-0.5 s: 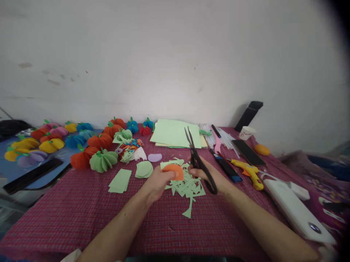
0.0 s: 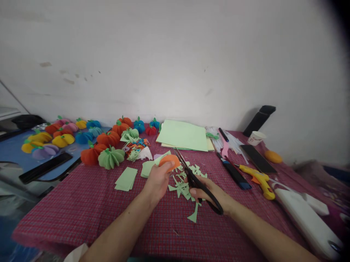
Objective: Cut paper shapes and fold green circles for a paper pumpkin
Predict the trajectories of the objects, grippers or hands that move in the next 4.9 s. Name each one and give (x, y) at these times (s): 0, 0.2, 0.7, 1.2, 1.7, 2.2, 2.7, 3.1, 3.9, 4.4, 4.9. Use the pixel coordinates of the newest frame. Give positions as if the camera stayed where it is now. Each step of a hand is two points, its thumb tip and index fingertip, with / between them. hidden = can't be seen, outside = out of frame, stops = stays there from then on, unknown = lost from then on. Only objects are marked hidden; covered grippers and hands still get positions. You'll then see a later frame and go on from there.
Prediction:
black-handled scissors: (193, 180) (192, 179) (192, 180) (192, 180) (192, 179) (206, 160) (196, 170) (192, 174) (209, 161) (208, 163) (209, 159)
orange paper template: (171, 162) (171, 162) (172, 163) (172, 163) (172, 164) (180, 172) (192, 190) (194, 195) (190, 177) (189, 178) (179, 173)
rounded green paper cutout: (165, 156) (165, 157) (166, 157) (166, 157) (166, 158) (173, 166) (186, 180) (188, 185) (190, 188) (190, 189) (182, 165)
left hand: (175, 162)/(174, 162) (176, 163)/(176, 164) (176, 164)/(176, 164) (176, 163)/(176, 164) (176, 164)/(176, 164) (186, 175)/(187, 173) (193, 194)/(196, 191) (195, 199)/(195, 196) (193, 175)/(192, 170) (192, 173)/(192, 172) (182, 167)/(181, 166)
right hand: (191, 191)/(186, 184) (190, 191)/(186, 184) (190, 191)/(186, 185) (191, 191)/(187, 185) (190, 190)/(186, 185) (200, 174)/(199, 164) (194, 189)/(193, 174) (193, 192)/(189, 178) (195, 175)/(199, 164) (194, 175)/(198, 164) (203, 172)/(198, 163)

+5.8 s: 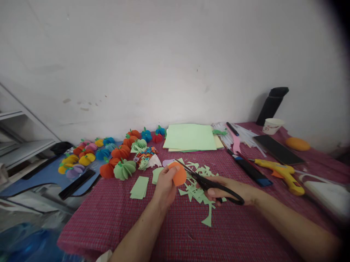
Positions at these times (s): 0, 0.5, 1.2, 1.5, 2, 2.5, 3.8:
right hand: (209, 193)/(201, 190) (205, 193)/(197, 191) (202, 191)/(196, 190) (202, 192)/(195, 190) (201, 191)/(195, 190) (202, 192)/(195, 190) (210, 190)/(204, 189)

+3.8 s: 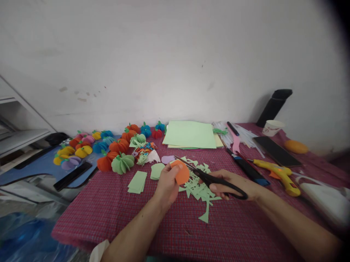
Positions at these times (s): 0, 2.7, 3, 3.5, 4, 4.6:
black-handled scissors: (208, 178) (222, 182) (222, 182) (224, 183) (210, 174) hidden
orange paper template: (180, 172) (191, 187) (192, 188) (192, 190) (191, 184) (198, 189)
rounded green paper cutout: (176, 162) (189, 176) (189, 176) (189, 174) (189, 173) (197, 177)
left hand: (182, 165)/(180, 166) (198, 184)/(197, 184) (198, 185)/(197, 185) (198, 187)/(196, 186) (196, 179)/(196, 180) (204, 186)/(202, 185)
right hand: (210, 187)/(203, 186) (230, 197)/(214, 190) (232, 198)/(216, 190) (234, 199)/(218, 191) (216, 184)/(211, 174) (203, 173)/(199, 169)

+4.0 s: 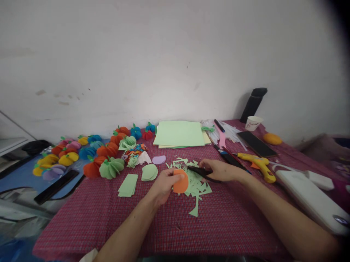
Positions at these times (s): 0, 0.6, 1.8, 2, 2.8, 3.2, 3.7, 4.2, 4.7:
black-handled scissors: (198, 170) hidden hidden (211, 165) stops
orange paper template: (180, 181) (187, 186) (188, 188) (186, 183) (187, 175) (187, 175) (186, 176) (195, 166) (194, 169)
rounded green paper cutout: (178, 171) (185, 174) hidden hidden hidden hidden (180, 169) (169, 161) (145, 163)
left hand: (184, 177)/(185, 177) (192, 182)/(191, 181) (194, 185)/(188, 177) (191, 179)/(185, 176) (182, 167)/(186, 169) (183, 168)/(186, 170) (179, 167)/(178, 169) (166, 159)/(165, 160) (142, 167)/(140, 165)
right hand: (204, 179)/(200, 170) (191, 170)/(188, 167) (191, 168)/(192, 166) (193, 165)/(192, 164) (189, 172)/(188, 173) (189, 174)/(188, 171) (192, 173)/(190, 172) (196, 162)/(196, 165) (194, 165)/(195, 168)

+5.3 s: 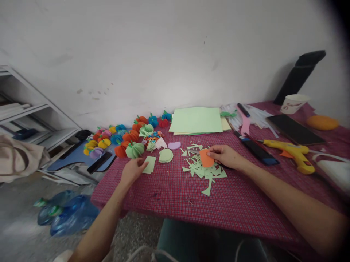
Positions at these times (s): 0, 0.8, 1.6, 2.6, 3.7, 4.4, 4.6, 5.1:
orange paper template: (207, 158) (206, 160) (199, 161) stops
green paper rectangle: (149, 164) (148, 163) (195, 152) (198, 152) (201, 169) stops
left hand: (148, 162)/(145, 161) (144, 166)/(143, 163) (196, 165)/(195, 164) (196, 157)/(198, 164) (196, 158)/(197, 167) (196, 158)/(194, 167) (196, 158)/(196, 167) (198, 160)/(200, 165)

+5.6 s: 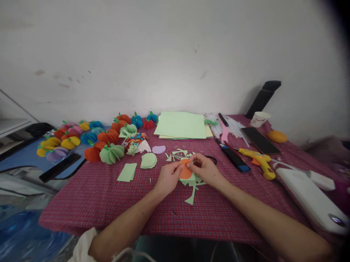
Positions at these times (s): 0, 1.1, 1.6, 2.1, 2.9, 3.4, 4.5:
orange paper template: (186, 170) (187, 175) (180, 165) (185, 164) (182, 170) (178, 166) (179, 167)
green paper rectangle: (188, 177) (189, 168) (182, 158) (185, 155) (183, 162) (177, 160) (178, 161)
left hand: (183, 166)/(185, 172) (189, 177)/(189, 176) (184, 165)/(186, 163) (180, 163)/(182, 163) (185, 171)/(187, 168) (183, 167)/(185, 165) (185, 168)/(185, 165)
right hand: (188, 164)/(190, 162) (188, 171)/(187, 159) (185, 167)/(185, 171) (189, 165)/(189, 168) (188, 168)/(189, 172) (186, 167)/(190, 174) (187, 170)/(191, 177)

